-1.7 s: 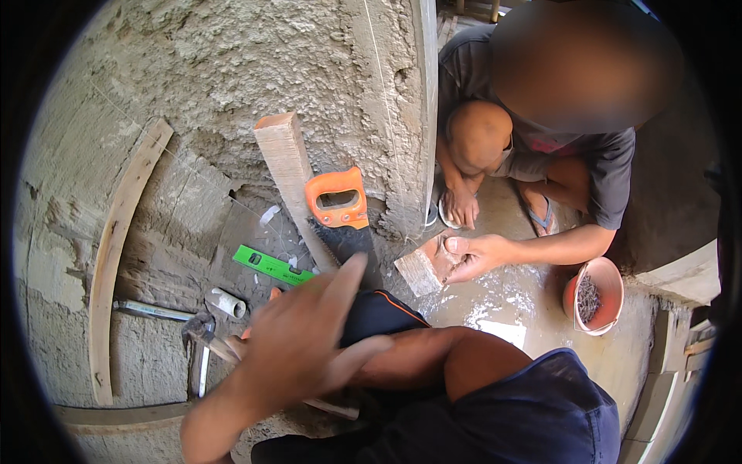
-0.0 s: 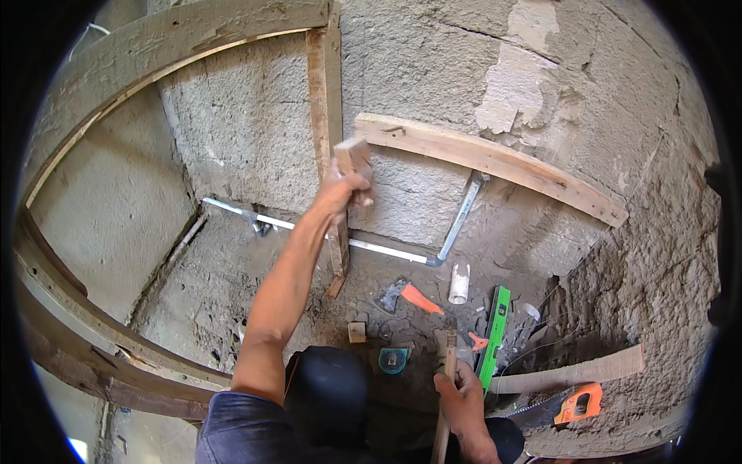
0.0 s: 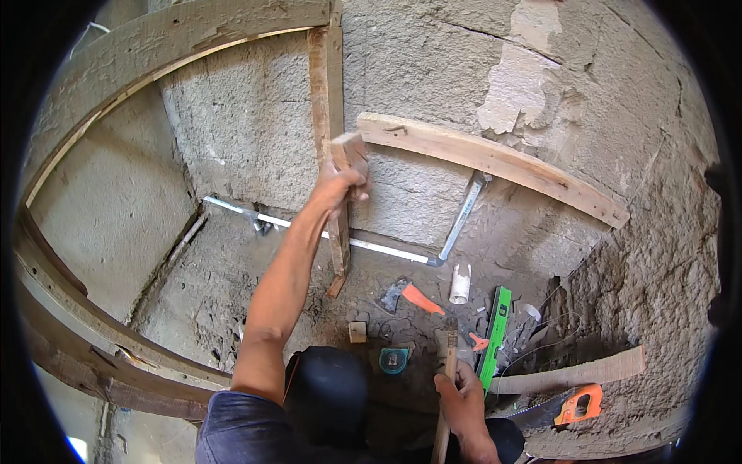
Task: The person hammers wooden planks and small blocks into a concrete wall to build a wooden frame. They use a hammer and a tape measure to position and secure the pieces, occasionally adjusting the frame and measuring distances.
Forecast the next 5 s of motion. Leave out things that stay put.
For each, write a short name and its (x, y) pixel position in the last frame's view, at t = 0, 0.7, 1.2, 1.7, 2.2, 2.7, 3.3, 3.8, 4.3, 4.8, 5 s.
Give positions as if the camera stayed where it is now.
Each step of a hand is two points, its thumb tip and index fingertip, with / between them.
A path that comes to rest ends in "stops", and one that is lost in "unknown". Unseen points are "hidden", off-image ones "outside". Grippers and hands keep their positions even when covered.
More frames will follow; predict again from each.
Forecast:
short reddish wooden block: (350, 158) (347, 146) (350, 141) (365, 175) (326, 296) (321, 323) stops
wooden-handled claw hammer: (448, 377) (446, 370) (448, 368) (454, 364) (426, 300) (343, 311) (392, 288) (379, 284) (365, 291) (352, 312) (350, 333)
left hand: (365, 176)/(358, 158) (347, 158)/(349, 148) (350, 156)/(349, 152) (365, 194)/(350, 180) (323, 303)/(322, 289) (317, 339)/(308, 327) stops
right hand: (438, 378)/(441, 364) (434, 378)/(439, 365) (436, 379)/(441, 366) (443, 375)/(449, 358) (419, 308)/(420, 303) (335, 330)/(343, 303) (345, 309)/(349, 289) (343, 311)/(352, 292) (341, 316)/(351, 305) (341, 330)/(351, 326) (347, 339)/(357, 339)

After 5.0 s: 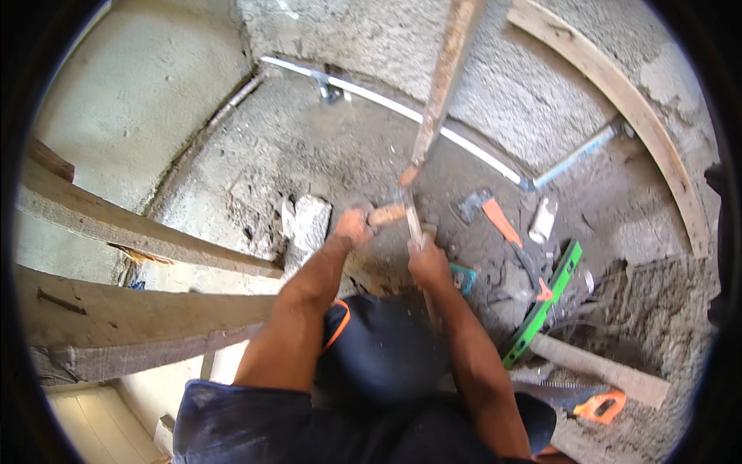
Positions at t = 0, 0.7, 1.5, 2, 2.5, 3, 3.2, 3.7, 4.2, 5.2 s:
short reddish wooden block: (387, 215) (452, 58) (469, 16) (472, 28) (468, 29) (468, 37) (473, 41) (476, 46) (475, 30) (485, 24)
wooden-handled claw hammer: (416, 235) (567, 295) (583, 302) (584, 299) (579, 310) (571, 306) (568, 303) (559, 300) (556, 300) (528, 293)
left hand: (378, 231)/(371, 217) (454, 88)/(433, 73) (472, 39)/(449, 18) (476, 50)/(459, 32) (469, 54)/(453, 39) (466, 59)/(452, 57) (485, 67)/(469, 55) (463, 63)/(467, 57) (462, 47)/(470, 44) (473, 42)/(482, 42)
right hand: (412, 241)/(421, 243) (540, 322)/(538, 310) (552, 333)/(551, 314) (553, 330)/(552, 311) (550, 339)/(550, 319) (544, 334)/(544, 315) (541, 329)/(543, 312) (535, 323)/(537, 307) (532, 322)/(535, 307) (514, 304)/(521, 294)

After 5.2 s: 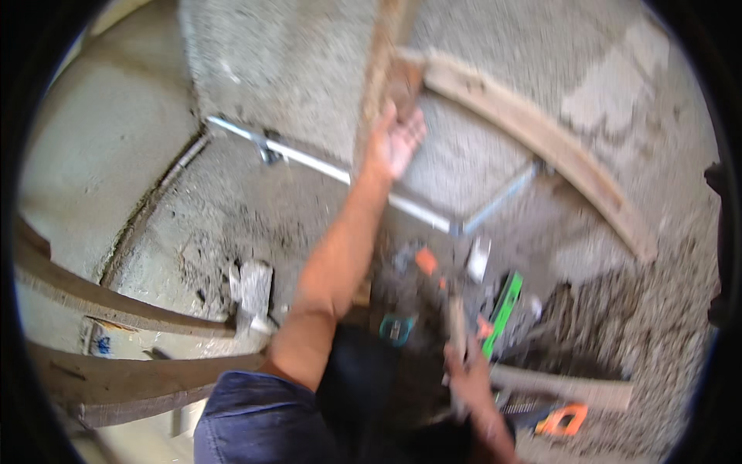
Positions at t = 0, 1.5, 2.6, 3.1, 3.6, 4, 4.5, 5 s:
short reddish wooden block: (403, 84) (315, 292) (325, 291) (326, 290) (325, 290) (326, 289) (325, 292) (317, 292)
wooden-handled claw hammer: (458, 336) (424, 312) stops
orange-handled hatchet: (431, 267) (431, 254) (362, 312) (422, 284) (400, 284) (372, 296) (366, 315) (355, 313)
left hand: (391, 104)/(401, 102) (321, 303)/(307, 291) stops
right hand: (448, 347)/(455, 336) (430, 290)/(447, 275) (370, 335)/(381, 319) (382, 329)/(386, 316) (383, 329)/(388, 314) (375, 323)/(385, 313) (371, 335)/(382, 330) (360, 335)/(373, 332)

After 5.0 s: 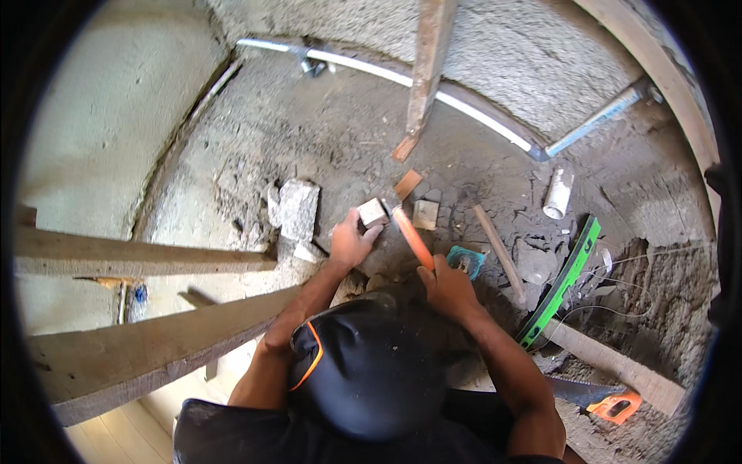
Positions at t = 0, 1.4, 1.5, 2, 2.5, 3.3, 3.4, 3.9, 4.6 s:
short reddish wooden block: (372, 215) outside outside outside outside (368, 221) (365, 222) (371, 209) (380, 221)
orange-handled hatchet: (416, 241) (504, 211) (503, 210) (503, 210) (505, 211) (431, 227) (426, 237) (439, 232) (458, 225)
left hand: (380, 226)/(363, 215) outside outside outside (450, 27)/outside (380, 239)/(365, 202) (373, 241)/(368, 210) (373, 224)/(360, 193) (383, 236)/(367, 219)
right hand: (421, 268)/(436, 266) (508, 235)/(518, 225) (508, 235)/(519, 224) (507, 235)/(518, 225) (511, 234)/(519, 222) (428, 258)/(433, 255) (427, 266)/(432, 262) (438, 264)/(446, 253) (449, 269)/(460, 245)

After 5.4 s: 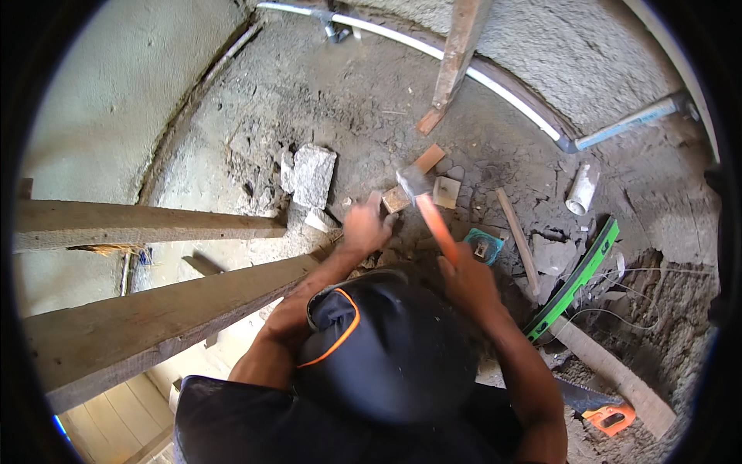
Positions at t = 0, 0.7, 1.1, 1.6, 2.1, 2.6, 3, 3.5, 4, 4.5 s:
short reddish wooden block: (395, 201) (374, 194) (401, 169) (425, 145) (471, 75) outside outside outside (375, 182) (384, 190)
wooden-handled claw hammer: (517, 235) (517, 235) (517, 235) (517, 235) (517, 235) (517, 235) (517, 235) (517, 235) (513, 217) (454, 205)
orange-handled hatchet: (438, 230) (510, 212) (561, 212) (553, 216) (554, 218) (554, 217) (553, 214) (550, 217) (539, 212) (539, 212)
left hand: (393, 211)/(380, 191) (385, 207)/(380, 189) (390, 177)/(409, 152) (401, 148)/(435, 141) (451, 66)/(464, 61) outside outside outside (377, 201)/(355, 193) (384, 210)/(366, 199)
right hand: (441, 264)/(455, 254) (468, 236)/(481, 226) (542, 226)/(554, 217) (532, 224)/(542, 219) (530, 222)/(542, 217) (531, 222)/(541, 219) (531, 221)/(541, 221) (531, 222)/(546, 213) (503, 220)/(514, 212) (453, 225)/(461, 214)

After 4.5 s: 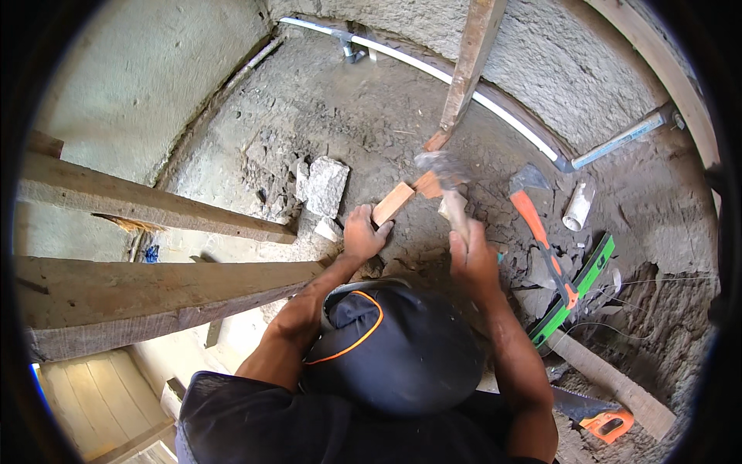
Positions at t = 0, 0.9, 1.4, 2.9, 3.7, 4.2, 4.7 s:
short reddish wooden block: (392, 204) (406, 222) (410, 245) (394, 139) (449, 165) (458, 153) (455, 150)
wooden-handled claw hammer: (457, 215) (458, 232) (477, 253) (468, 228) (510, 232) (502, 230) (494, 221)
left hand: (391, 223)/(374, 212) (410, 168)/(424, 178) (434, 204)/(447, 212) (408, 114)/(401, 113) (477, 146)/(476, 136) (486, 139)/(473, 155) (483, 124)/(467, 146)
right hand: (456, 236)/(463, 227) (452, 245)/(464, 226) (471, 272)/(486, 261) (460, 226)/(470, 214) (485, 226)/(497, 200) (486, 221)/(495, 206) (485, 210)/(495, 186)

